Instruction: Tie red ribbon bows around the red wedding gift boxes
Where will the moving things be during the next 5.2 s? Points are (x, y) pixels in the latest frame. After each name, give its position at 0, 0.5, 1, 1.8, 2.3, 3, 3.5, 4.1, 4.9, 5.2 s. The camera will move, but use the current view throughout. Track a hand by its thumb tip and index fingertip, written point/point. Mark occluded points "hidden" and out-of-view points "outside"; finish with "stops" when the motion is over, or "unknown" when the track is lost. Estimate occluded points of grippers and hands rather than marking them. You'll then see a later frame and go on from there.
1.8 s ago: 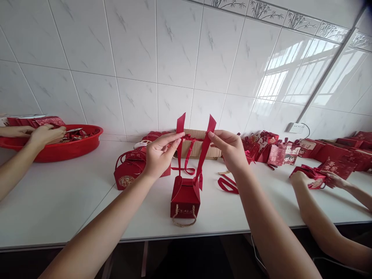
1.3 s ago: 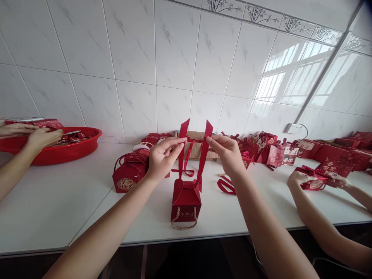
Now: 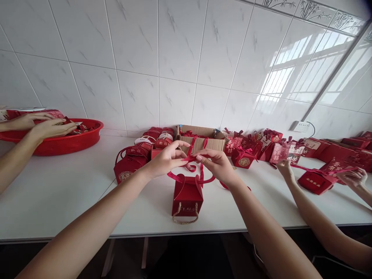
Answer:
red satin ribbon: (191, 160) (187, 161) (191, 168) (192, 180) (189, 186) (188, 184) (189, 184) stops
left hand: (190, 159)/(192, 148) (185, 151)/(189, 144) (160, 171)/(164, 153) (147, 179)/(148, 181) (141, 193)/(142, 195) (184, 185)/(183, 180) (186, 185)/(181, 175) (187, 188)/(178, 192) (168, 191)/(172, 200) (165, 165)/(164, 167)
right hand: (198, 157)/(191, 157) (197, 161)/(189, 159) (226, 170)/(222, 166) (245, 177)/(242, 174) (243, 193)/(240, 193) (193, 193)/(199, 189) (195, 186)/(193, 184) (201, 184)/(211, 191) (212, 195)/(205, 202) (225, 173)/(221, 173)

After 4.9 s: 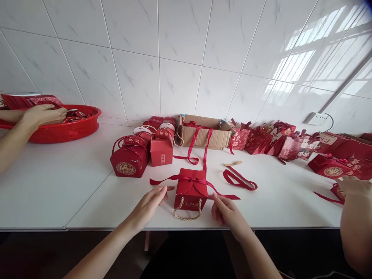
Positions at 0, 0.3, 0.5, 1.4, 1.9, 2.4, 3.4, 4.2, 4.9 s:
red satin ribbon: (192, 180) (193, 179) (192, 179) (201, 159) (192, 179) (192, 180) (190, 178) (195, 180) (193, 160)
left hand: (166, 186)/(171, 195) (163, 158)/(163, 160) (167, 146)/(165, 148) (206, 131)/(205, 138) (188, 176)/(188, 170) (193, 175)/(192, 180) (188, 174)/(181, 177) (190, 170)/(181, 173) (183, 128)/(177, 127)
right hand: (215, 192)/(207, 198) (231, 169)/(226, 169) (231, 156)/(226, 156) (218, 129)/(210, 138) (201, 182)/(209, 172) (186, 194)/(187, 176) (188, 190)/(190, 175) (223, 168)/(224, 175) (215, 127)/(210, 135)

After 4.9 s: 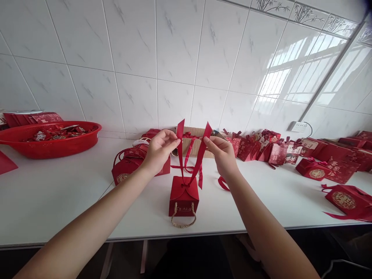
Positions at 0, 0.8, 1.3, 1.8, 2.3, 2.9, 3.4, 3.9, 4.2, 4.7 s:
red satin ribbon: (189, 167) (189, 160) (188, 181) (184, 185) (183, 185) (183, 185) (188, 187) (188, 187) (193, 185) (193, 171)
left hand: (180, 140)/(175, 140) (187, 141)/(174, 133) (185, 158)/(181, 149) (182, 190)/(174, 188) (183, 187)/(176, 191) (181, 185)/(179, 189) (182, 186)/(172, 191) (181, 186)/(169, 188) (185, 181)/(181, 177) (181, 138)/(185, 147)
right hand: (206, 139)/(202, 145) (201, 135)/(200, 143) (213, 143)/(215, 153) (183, 198)/(182, 175) (182, 200)/(182, 181) (182, 200)/(183, 180) (204, 170)/(202, 178) (213, 167)/(215, 175) (224, 162)/(223, 167) (215, 138)/(214, 140)

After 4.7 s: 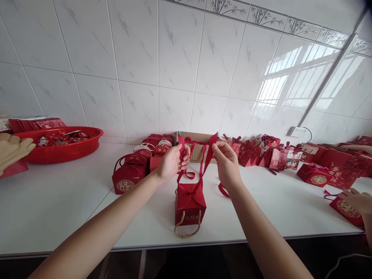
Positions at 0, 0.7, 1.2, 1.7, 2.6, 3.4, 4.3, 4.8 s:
red gift box with gold rope handle: (189, 205) (190, 208) (193, 209) (192, 199) (193, 194) (193, 197) (193, 200) (193, 201)
red satin ribbon: (193, 178) (196, 169) (198, 169) (195, 187) (194, 187) (194, 189) (197, 183) (196, 184)
left hand: (182, 145)/(186, 154) (199, 141)/(210, 143) (201, 136)/(213, 135) (177, 173)/(176, 178) (189, 184)/(181, 192) (187, 187)/(173, 188) (195, 184)/(197, 176) (195, 181)/(198, 177)
right hand: (214, 145)/(214, 147) (215, 145)/(216, 147) (215, 144)/(215, 144) (232, 175)/(232, 180) (204, 188)/(211, 198) (207, 190)/(210, 199) (201, 180)/(195, 174) (198, 182)/(199, 181)

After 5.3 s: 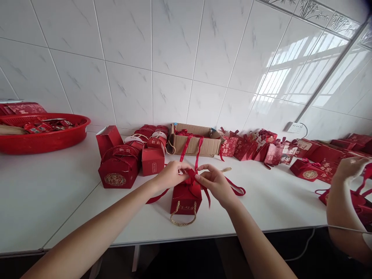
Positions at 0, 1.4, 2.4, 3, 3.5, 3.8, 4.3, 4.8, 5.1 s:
left hand: (192, 174)/(196, 175) (181, 181)/(174, 177) (201, 167)/(197, 174) (190, 181)/(188, 174) (189, 181)/(189, 178) (189, 183)/(185, 182) (189, 183)/(181, 183) stops
right hand: (197, 174)/(198, 171) (192, 182)/(188, 185) (190, 185)/(189, 192) (190, 182)/(191, 190) (191, 184)/(198, 182) (191, 182)/(196, 182) (192, 183)/(196, 182) (193, 183)/(192, 183) (195, 182)/(191, 179)

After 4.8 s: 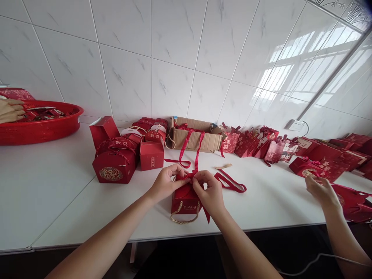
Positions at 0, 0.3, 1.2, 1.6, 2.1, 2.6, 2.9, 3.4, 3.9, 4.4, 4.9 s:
red gift box with gold rope handle: (186, 197) (186, 197) (187, 199) (187, 200) (186, 203) (185, 207) stops
red satin ribbon: (191, 178) (192, 179) (192, 180) (193, 182) (191, 183) (191, 187) (190, 189) (189, 188) (184, 186) stops
left hand: (191, 179)/(182, 179) (191, 179)/(183, 178) (188, 179)/(184, 180) (190, 180)/(186, 180) (186, 187)/(188, 186) (188, 187)/(188, 187) (186, 188)/(188, 188) (184, 186)/(189, 190) (180, 182)/(187, 189) (180, 184)/(184, 188) (179, 191)/(181, 189)
right hand: (194, 180)/(194, 179) (197, 179)/(193, 176) (193, 180)/(192, 183) (192, 183)/(192, 188) (191, 185)/(187, 187) (199, 192)/(192, 189) (205, 190)/(195, 192) (196, 185)/(190, 177) (197, 192)/(179, 185) (194, 193)/(177, 196) (195, 192)/(176, 195)

